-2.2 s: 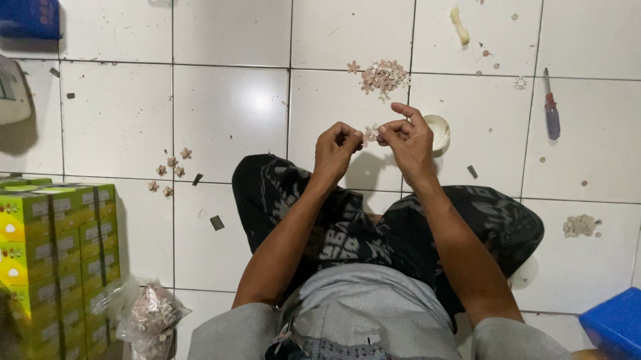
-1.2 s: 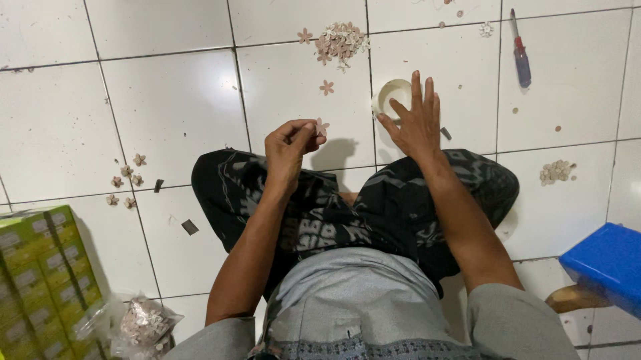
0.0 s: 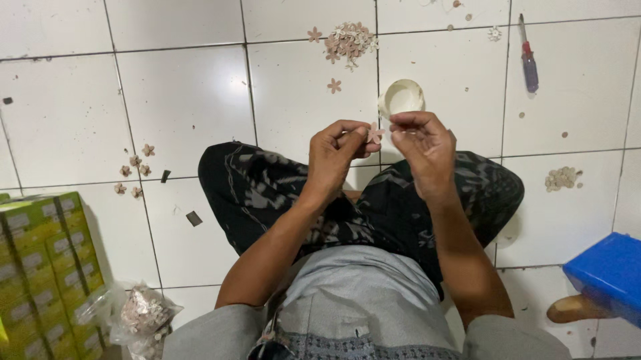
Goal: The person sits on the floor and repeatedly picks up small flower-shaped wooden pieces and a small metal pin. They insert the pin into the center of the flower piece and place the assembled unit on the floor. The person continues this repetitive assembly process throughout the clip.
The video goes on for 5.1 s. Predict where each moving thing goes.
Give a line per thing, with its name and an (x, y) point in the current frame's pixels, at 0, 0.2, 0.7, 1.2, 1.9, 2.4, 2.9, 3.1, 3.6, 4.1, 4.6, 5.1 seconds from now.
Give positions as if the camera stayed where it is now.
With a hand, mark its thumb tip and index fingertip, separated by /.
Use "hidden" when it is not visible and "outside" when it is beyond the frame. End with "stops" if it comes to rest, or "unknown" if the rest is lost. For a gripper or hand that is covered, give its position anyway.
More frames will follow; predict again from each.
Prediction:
pink flower-shaped piece: (375, 133) (376, 136) (375, 129) (374, 130) (375, 129) (377, 131) (370, 134) (353, 137) (403, 138) (407, 142) (409, 143) (400, 145)
small round metal pin: hidden hidden hidden hidden hidden hidden hidden hidden hidden hidden (573, 205) (557, 189)
left hand: (361, 129)/(369, 128) (366, 130)/(374, 132) (362, 125)/(372, 128) (360, 126)/(373, 126) (360, 126)/(373, 124) (363, 128)/(375, 127) (354, 132)/(364, 132) (341, 134)/(347, 136) (397, 129)/(399, 136) (402, 131)/(404, 140) (403, 133)/(404, 141) (391, 135)/(394, 140)
right hand: (398, 132)/(400, 116) (383, 135)/(393, 114) (388, 140)/(391, 127) (379, 142)/(375, 130) (376, 144)/(375, 131) (378, 144)/(379, 133) (371, 148)/(381, 139) (400, 155)/(421, 141) (557, 214)/(582, 217) (567, 197)/(591, 190) (579, 208)/(592, 212) (567, 188)/(593, 182)

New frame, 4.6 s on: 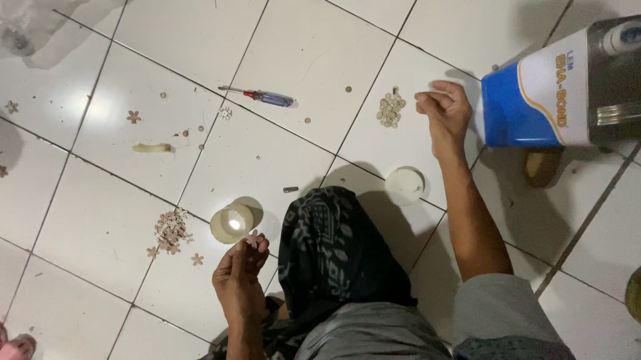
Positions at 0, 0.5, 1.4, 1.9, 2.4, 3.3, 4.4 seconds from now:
pink flower-shaped piece: (254, 238) (237, 263) (176, 335) (189, 327) (192, 327) (197, 324) (210, 311)
small round metal pin: (417, 98) (360, 145) (216, 288) (228, 277) (231, 279) (236, 276) hidden
left hand: (239, 244)/(252, 240) (233, 257)/(246, 248) (209, 291)/(222, 272) (214, 290)/(229, 273) (221, 290)/(231, 276) (226, 288)/(235, 279) (224, 288)/(230, 275)
right hand: (422, 96)/(433, 85) (362, 138)/(368, 114) (224, 281)/(205, 265) (226, 271)/(209, 255) (229, 272)/(216, 246) (237, 272)/(225, 248) (246, 254)/(235, 231)

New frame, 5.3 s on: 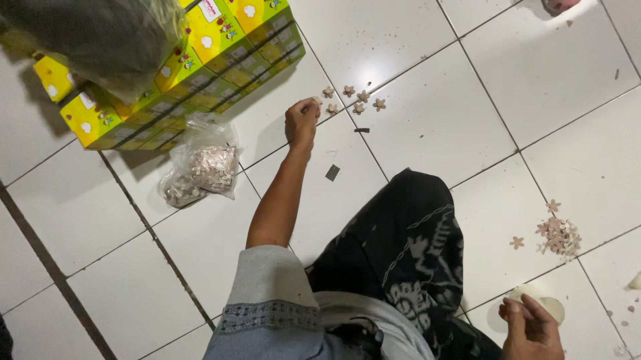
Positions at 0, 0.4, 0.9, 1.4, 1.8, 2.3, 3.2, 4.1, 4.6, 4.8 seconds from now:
left hand: (316, 97)/(320, 98) (309, 109)/(306, 107) (324, 122)/(315, 96) (332, 142)/(323, 113) (337, 149)/(329, 123) (333, 154)/(323, 127) (331, 152)/(312, 126) (328, 153)/(318, 123) (331, 141)/(313, 115) (321, 135)/(300, 109)
right hand: (515, 305)/(524, 303) (509, 301)/(525, 300) (507, 313)/(519, 309) (419, 209)/(419, 191) (347, 157)/(342, 143) (335, 147)/(329, 135) (339, 157)/(337, 141) (332, 155)/(330, 135) (391, 180)/(396, 168) (438, 209)/(441, 202)

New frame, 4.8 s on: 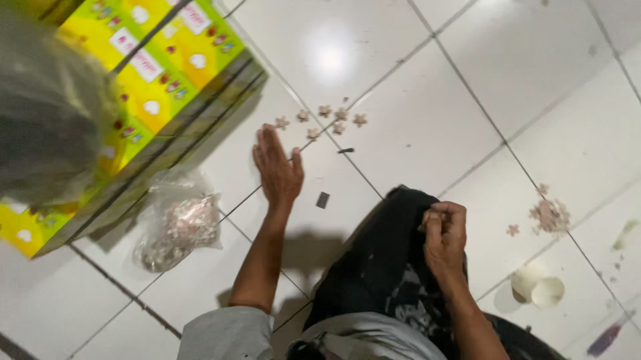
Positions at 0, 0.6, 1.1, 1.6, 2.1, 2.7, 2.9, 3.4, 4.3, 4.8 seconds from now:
pink flower-shaped piece: (513, 230) (513, 230) (513, 230) (496, 239) (483, 263) (484, 257) (501, 268) (557, 323) (589, 349) (575, 344)
left hand: (296, 149)/(268, 127) (332, 139)/(328, 134) (449, 229)/(434, 231) (455, 232)/(451, 228) (467, 244)/(460, 244) (464, 242)/(461, 241) (477, 252)/(473, 250) (518, 293)/(514, 293) (539, 313)/(539, 310) (530, 309)/(527, 308)
right hand: (428, 211)/(430, 204) (469, 296)/(476, 290) (475, 249)/(494, 243) (480, 228)/(503, 219) (487, 272)/(508, 268) (483, 270)/(494, 268) (489, 278)/(496, 280) (539, 309)/(562, 302) (537, 329)/(568, 334) (536, 331)/(559, 337)

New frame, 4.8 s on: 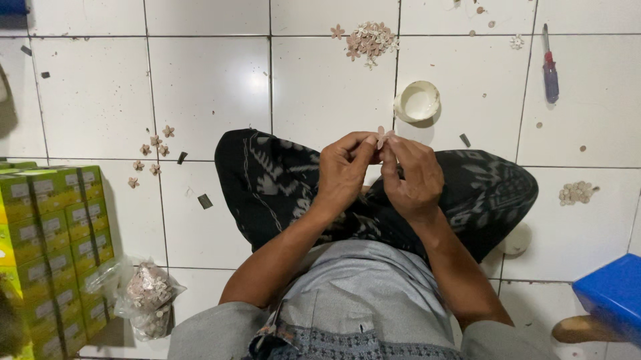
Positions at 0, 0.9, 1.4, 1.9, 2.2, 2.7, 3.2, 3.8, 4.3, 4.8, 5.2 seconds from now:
pink flower-shaped piece: (382, 137) (383, 138) (366, 136) (416, 138) (407, 134) (410, 137) (394, 137) (395, 132) (390, 138) (394, 145) (392, 153)
small round metal pin: hidden hidden hidden hidden (575, 213) (591, 231) (605, 201) (404, 140) (391, 141) (392, 149) (392, 155)
left hand: (373, 138)/(383, 137) (374, 146)/(379, 140) (357, 137)/(363, 138) (409, 134)/(412, 142) (400, 130)/(402, 142) (402, 134)/(404, 144) (387, 135)/(391, 141) (382, 134)/(396, 135) (381, 140)/(395, 138) (383, 150)/(395, 149) (383, 154)/(392, 156)
right hand: (389, 149)/(392, 139) (384, 152)/(383, 141) (503, 191)/(530, 186) (585, 218)/(616, 224) (582, 212)/(613, 211) (595, 234)/(614, 238) (604, 207)/outside (410, 142)/(438, 114) (400, 138)/(423, 112) (399, 150)/(416, 117) (405, 149)/(417, 121)

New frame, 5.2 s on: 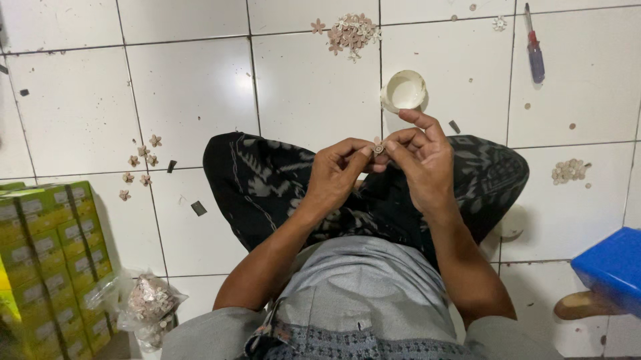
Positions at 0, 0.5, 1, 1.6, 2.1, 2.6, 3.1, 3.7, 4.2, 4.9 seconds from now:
pink flower-shaped piece: (378, 147) (381, 151) (380, 158) (374, 155) (213, 142) (142, 191) (147, 194) (143, 198) (135, 198) (135, 198)
left hand: (369, 149)/(379, 150) (374, 153)/(376, 156) (374, 157)/(375, 162) (364, 151)/(366, 157) (212, 148)/(221, 145) (141, 188)/(148, 188) (144, 196)/(153, 196) (135, 200)/(143, 202) (148, 187)/(162, 191) (334, 147)/(336, 137)
right hand: (391, 142)/(400, 112) (388, 152)/(400, 121) (384, 157)/(397, 125) (383, 154)/(395, 121) (403, 117)/(417, 91) (385, 112)/(399, 85) (391, 108)/(396, 90) (377, 123)/(383, 102) (362, 137)/(362, 118) (360, 98)/(372, 74)

